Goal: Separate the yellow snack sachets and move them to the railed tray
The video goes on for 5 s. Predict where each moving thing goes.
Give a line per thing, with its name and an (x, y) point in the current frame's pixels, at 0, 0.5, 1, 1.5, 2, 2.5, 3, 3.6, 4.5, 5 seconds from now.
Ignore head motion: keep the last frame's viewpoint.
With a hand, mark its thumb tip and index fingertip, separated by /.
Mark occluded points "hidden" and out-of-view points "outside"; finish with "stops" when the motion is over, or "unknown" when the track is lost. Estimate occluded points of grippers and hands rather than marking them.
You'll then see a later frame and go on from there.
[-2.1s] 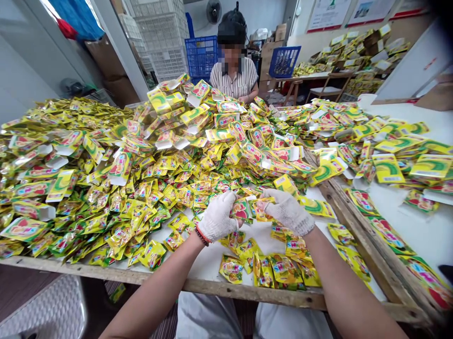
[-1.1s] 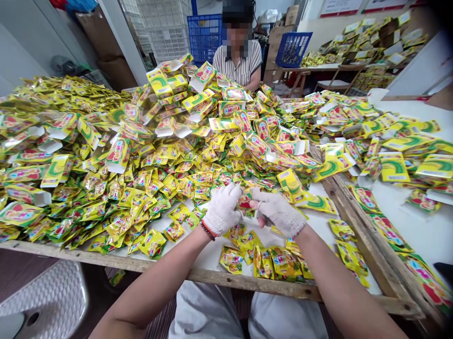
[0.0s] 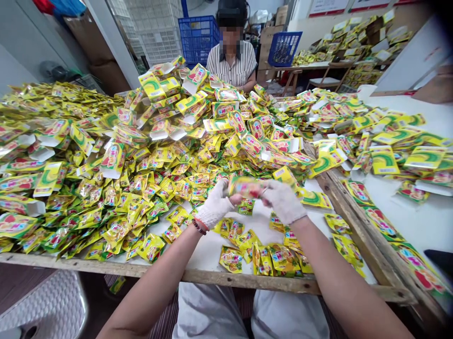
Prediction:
small stack of yellow sachets: hidden (250, 187) (247, 193) (247, 191) (281, 175) (273, 181) (264, 189) (260, 197) hidden hidden
left hand: (241, 193)/(234, 186) (243, 208)/(249, 202) (244, 196)/(242, 191) (253, 195)/(247, 192) (256, 190)/(252, 194) (234, 216)/(235, 199) (240, 213)/(240, 193) (237, 211)/(239, 191) (243, 196)/(240, 194) (247, 196)/(244, 197)
right hand: (264, 183)/(266, 189) (255, 191)/(249, 183) (252, 188)/(253, 190) (251, 187)/(249, 185) (285, 180)/(283, 181) (247, 209)/(243, 211) (263, 183)/(261, 186) (258, 191)/(257, 190) (251, 193)/(257, 201) (324, 161)/(313, 161)

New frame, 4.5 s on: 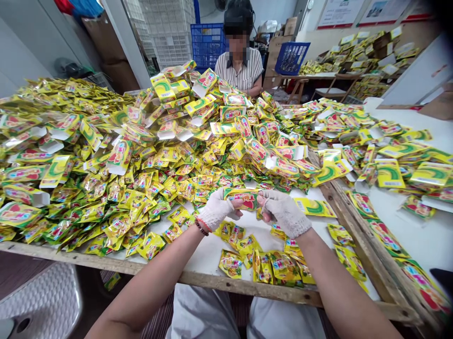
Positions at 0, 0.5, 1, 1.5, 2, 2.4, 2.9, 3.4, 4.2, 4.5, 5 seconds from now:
small stack of yellow sachets: hidden hidden (267, 187) (280, 181) (253, 196) (273, 190) (311, 206) (313, 209) (312, 197) (297, 204) (289, 206)
left hand: (246, 201)/(243, 198) (249, 201)/(247, 201) (257, 189)/(260, 187) (269, 216)/(265, 208) (252, 194)/(240, 197) (260, 198)/(250, 197) (258, 207)/(255, 207) (257, 212)/(253, 212) (258, 212)/(256, 209) (266, 217)/(278, 200) (251, 219)/(250, 200)
right hand: (254, 198)/(260, 206) (329, 170)/(318, 170) (267, 192)/(269, 182) (285, 179)/(282, 179) (259, 193)/(259, 194) (272, 189)/(271, 187) (314, 211)/(312, 204) (314, 211)/(312, 208) (313, 201)/(311, 195) (307, 213)/(304, 205) (291, 203)/(287, 199)

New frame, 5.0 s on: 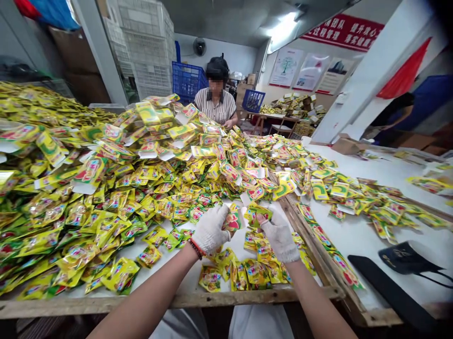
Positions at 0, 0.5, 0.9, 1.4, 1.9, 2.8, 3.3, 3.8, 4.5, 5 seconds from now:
small stack of yellow sachets: (258, 216) (253, 224) (246, 220) (242, 219) hidden hidden hidden hidden hidden hidden
yellow watermelon-print carton: (232, 218) (235, 224) (233, 221) (237, 228) (239, 228) (238, 227) (324, 146) hidden hidden hidden
heap of open yellow cartons: (241, 169) (241, 169) (241, 169) (241, 169) (241, 169) (241, 169) (241, 169) (227, 173) (207, 178) (212, 188)
left hand: (229, 230)/(228, 214) (229, 237)/(232, 220) (227, 233)/(230, 216) (228, 237)/(235, 221) (238, 239)/(239, 215) (236, 219)/(230, 217) (231, 212)/(227, 207) (233, 242)/(235, 230) (208, 205)/(207, 204) (251, 266)/(253, 265)
right hand: (259, 213)/(256, 210) (251, 223)/(252, 226) (248, 223)/(246, 226) (248, 226)/(253, 232) (240, 234)/(243, 241) (246, 226)/(247, 229) (329, 178)/(308, 176) unknown

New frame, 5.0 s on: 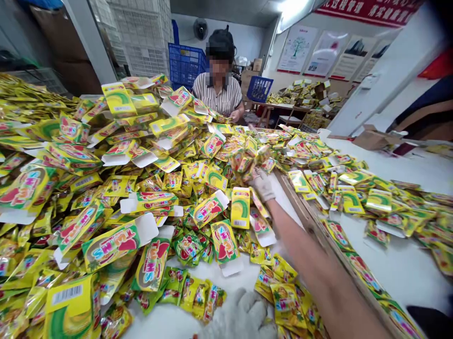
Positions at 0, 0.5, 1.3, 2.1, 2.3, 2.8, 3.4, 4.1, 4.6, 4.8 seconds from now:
heap of open yellow cartons: (212, 198) (193, 196) (142, 190) stops
green snack sachet: hidden (263, 235) (279, 254) (298, 258) (295, 259) (268, 278) (255, 281) (262, 239) (284, 293) (297, 285)
yellow watermelon-print carton: hidden hidden hidden hidden hidden hidden hidden hidden (235, 278) (246, 281)
left hand: (270, 337)/(271, 329) (218, 251)/(213, 233) (237, 289)/(244, 286) (225, 254)/(224, 243) (224, 273)/(221, 265) (225, 256)/(229, 256) (252, 281)/(243, 263) (244, 267)/(241, 263) (259, 306)/(244, 273) (247, 301)/(241, 275)

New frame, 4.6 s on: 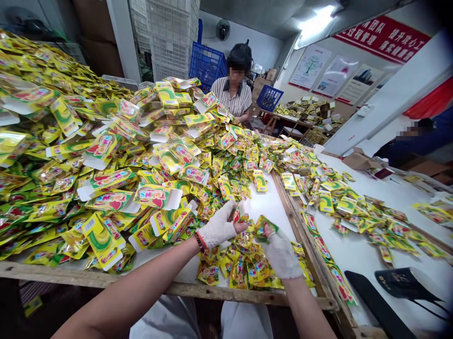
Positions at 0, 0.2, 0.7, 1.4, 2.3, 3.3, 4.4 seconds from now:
green snack sachet: (265, 229) (274, 224) (257, 227) hidden hidden hidden hidden
yellow watermelon-print carton: (239, 217) (243, 226) (245, 232) (246, 235) (263, 222) hidden hidden
left hand: (252, 227)/(244, 216) (241, 237)/(240, 222) (239, 242)/(243, 226) (241, 238)/(247, 223) (245, 221)/(243, 214) (239, 212)/(236, 210) (240, 209)/(234, 213)
right hand: (265, 225)/(258, 222) (272, 222)/(273, 217) (256, 225)/(254, 226) (246, 236)/(245, 244) (282, 225)/(283, 228) (251, 222)/(250, 223) (249, 220)/(247, 215)

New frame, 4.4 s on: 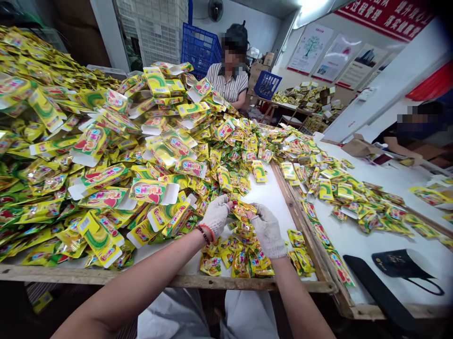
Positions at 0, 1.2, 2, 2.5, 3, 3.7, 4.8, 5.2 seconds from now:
small stack of yellow sachets: (244, 212) (250, 211) (257, 220) (254, 220) hidden hidden hidden hidden
yellow watermelon-print carton: hidden hidden (240, 219) (242, 222) (246, 225) (260, 212) hidden hidden
yellow snack sachet: hidden hidden hidden hidden hidden hidden (234, 195) (255, 199)
right hand: (249, 211)/(247, 207) (246, 206)/(237, 203) (258, 217)/(256, 213) (250, 217)/(247, 215) (247, 224)/(243, 233) (277, 215)/(277, 222) (236, 202)/(235, 197) (256, 199)/(251, 200)

